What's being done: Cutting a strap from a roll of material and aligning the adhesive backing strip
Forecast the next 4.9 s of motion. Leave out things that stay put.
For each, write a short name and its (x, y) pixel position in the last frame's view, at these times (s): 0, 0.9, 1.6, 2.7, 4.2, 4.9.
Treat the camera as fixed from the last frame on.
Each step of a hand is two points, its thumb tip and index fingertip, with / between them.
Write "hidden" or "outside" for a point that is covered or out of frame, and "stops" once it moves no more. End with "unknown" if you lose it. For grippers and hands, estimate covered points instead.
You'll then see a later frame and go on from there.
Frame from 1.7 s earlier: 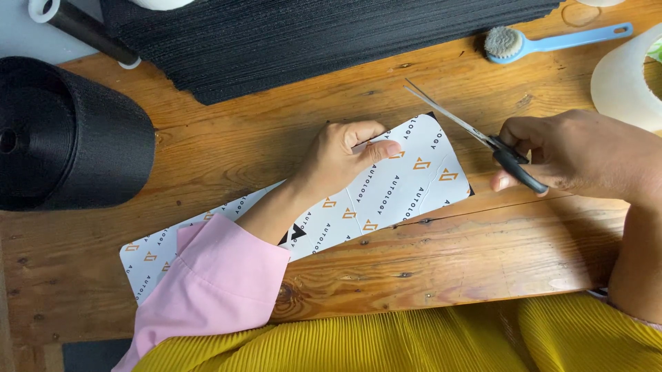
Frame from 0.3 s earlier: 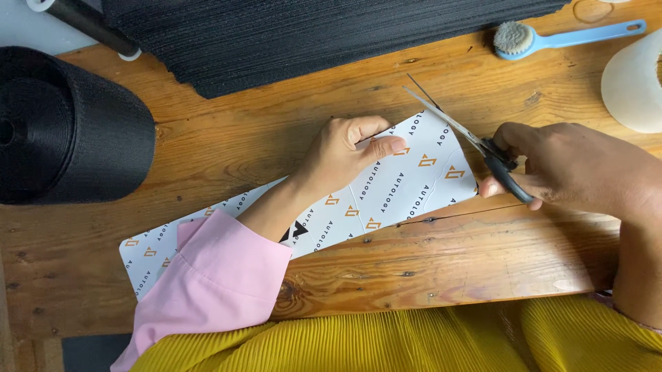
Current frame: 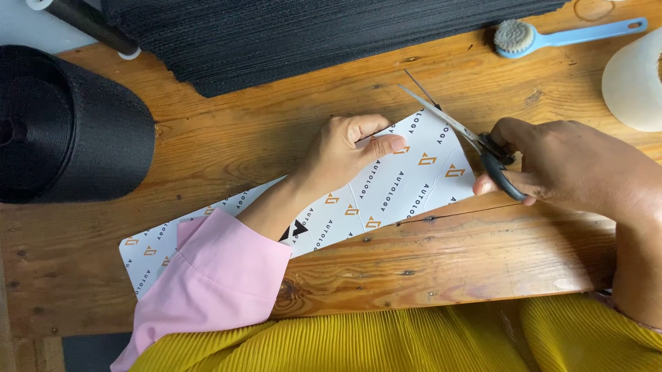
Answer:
black-handled scissors: (472, 137) (472, 128) (478, 124) (492, 98) (471, 103) (487, 95)
right hand: (505, 180)/(499, 170) (494, 171)/(511, 149) (487, 176)/(520, 142) (477, 152)/(495, 135) (465, 142)/(464, 123) (533, 84)/(556, 94)

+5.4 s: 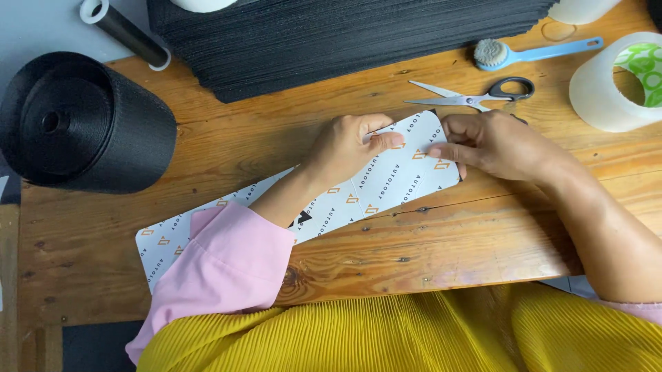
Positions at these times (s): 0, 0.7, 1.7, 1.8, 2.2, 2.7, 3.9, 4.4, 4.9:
white printed adhesive backing strip: (309, 206) (333, 182) hidden hidden hidden hidden hidden (356, 90) (368, 89)
black woven strap: hidden (246, 200) (319, 225) (320, 225) (319, 222) (322, 225) (333, 208) (357, 120) (369, 125)
left hand: (402, 137)/(386, 145) (266, 227)/(263, 194) (238, 270)/(262, 251) (240, 275)/(263, 250) (252, 261)/(255, 249) (245, 257)/(211, 208) (207, 254)/(174, 231) (177, 157)/(158, 162) (197, 148)/(189, 137)
right hand: (430, 152)/(446, 159) (485, 111)/(508, 120) (469, 158)/(453, 160) (458, 164)/(449, 143) (441, 186)/(434, 158) (434, 199)/(442, 166) (468, 147)/(463, 135) (538, 88)/(557, 66) (544, 108)/(552, 99)

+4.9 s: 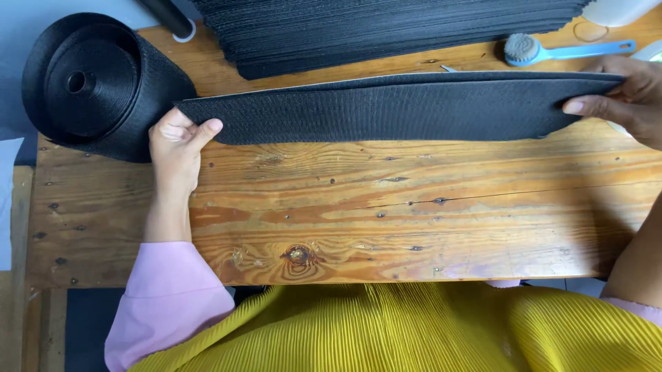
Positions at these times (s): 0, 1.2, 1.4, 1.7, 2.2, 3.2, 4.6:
white printed adhesive backing strip: (393, 76) (375, 170) (371, 157) (339, 133) (370, 151) (356, 117) (341, 139)
black woven strap: (393, 112) (373, 126) (378, 114) (371, 155) (364, 242) (361, 156) (345, 176)
left hand: (219, 121)/(212, 109) (207, 135)/(190, 109) (199, 133)/(185, 107) (180, 186)/(171, 173) (176, 240)/(174, 236) (216, 171)/(203, 169) (176, 194)/(156, 185)
right hand: (570, 109)/(579, 100) (534, 98)/(547, 78) (554, 79)/(572, 73) (573, 123)/(559, 124) (564, 173)/(555, 169) (504, 118)/(508, 80) (492, 140)/(484, 111)

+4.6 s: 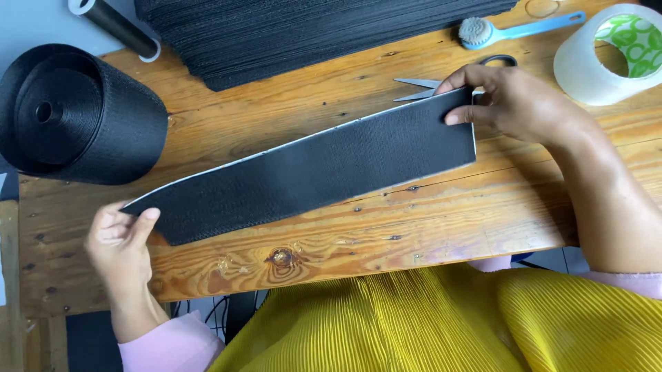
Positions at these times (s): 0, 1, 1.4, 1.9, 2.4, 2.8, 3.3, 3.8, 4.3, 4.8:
white printed adhesive backing strip: (308, 137) (304, 122) (312, 118) (314, 116) (313, 113) (315, 106) (317, 103) (317, 112) (319, 122) (317, 113)
black woven strap: (316, 173) (311, 152) (316, 145) (319, 143) (318, 139) stops
left hand: (154, 210)/(133, 203) (145, 207)/(124, 222) (152, 199)/(135, 213) (149, 194)/(140, 198) (144, 193)/(136, 206) (145, 193)/(134, 209) (147, 193)/(135, 206) (151, 191)/(138, 207) (149, 189)/(142, 203) (148, 187)/(141, 197)
right hand: (452, 121)/(442, 94) (469, 92)/(478, 87) (480, 78)/(485, 71) (484, 75)/(483, 66) (483, 70)/(486, 77) (484, 56)/(487, 69) (481, 55)/(491, 70) (485, 72)/(481, 74) (481, 92)/(485, 92) (482, 83)/(490, 87)

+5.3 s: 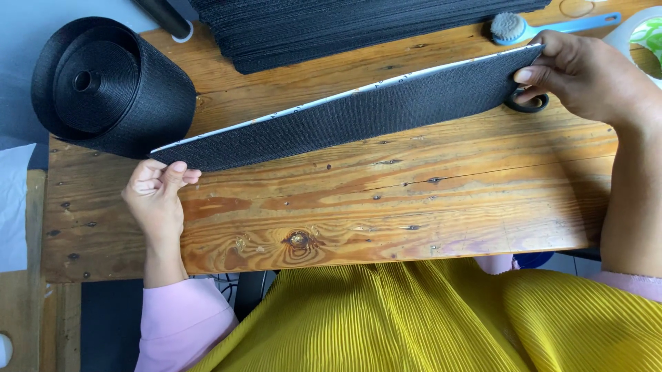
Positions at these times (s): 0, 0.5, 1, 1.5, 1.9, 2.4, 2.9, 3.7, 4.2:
white printed adhesive backing strip: (350, 94) (352, 93) (399, 61) (401, 63) (403, 63) (404, 65) (403, 65) (398, 68) (392, 72)
black woven strap: (352, 119) (355, 118) (403, 91) (404, 94) (406, 94) (407, 95) (406, 94) (400, 96) (394, 100)
left hand: (179, 160)/(170, 170) (183, 161)/(176, 174) (225, 132)/(221, 140) (226, 134)/(221, 141) (227, 135)/(222, 141) (227, 135)/(223, 143) (227, 135)/(223, 145) (219, 133)/(212, 137) (210, 130)/(204, 135)
right hand: (519, 76)/(528, 79) (526, 72)/(533, 74) (580, 50)/(582, 32) (584, 52)/(581, 29) (587, 53)/(588, 34) (591, 56)/(596, 26) (584, 52)/(572, 24) (581, 58)/(585, 40) (570, 68)/(581, 61)

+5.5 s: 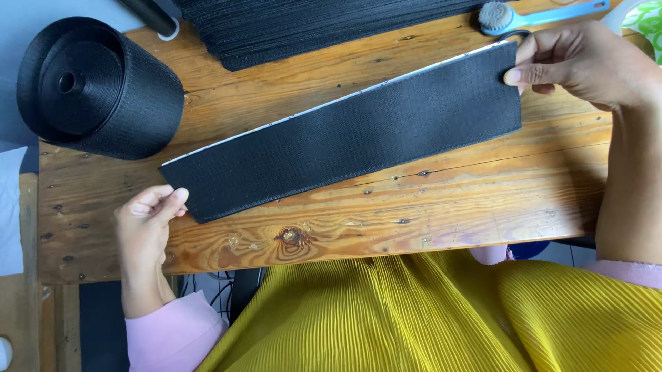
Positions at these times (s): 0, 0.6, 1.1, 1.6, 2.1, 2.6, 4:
white printed adhesive backing strip: (341, 99) (341, 104) (342, 102) (345, 101) (351, 89) stops
black woven strap: (350, 139) (350, 144) (351, 142) (354, 140) (361, 130) stops
left hand: (183, 192)/(177, 191) (187, 199)/(180, 197) (190, 200)/(185, 204) (194, 200)/(189, 207) (196, 190)/(192, 195) (195, 187)/(190, 189) (197, 185)/(193, 188)
right hand: (508, 80)/(520, 81) (505, 82)/(514, 82) (506, 76)/(518, 78) (511, 70)/(522, 67) (523, 58)/(535, 59) (517, 61)/(529, 61) (515, 62)/(524, 65)

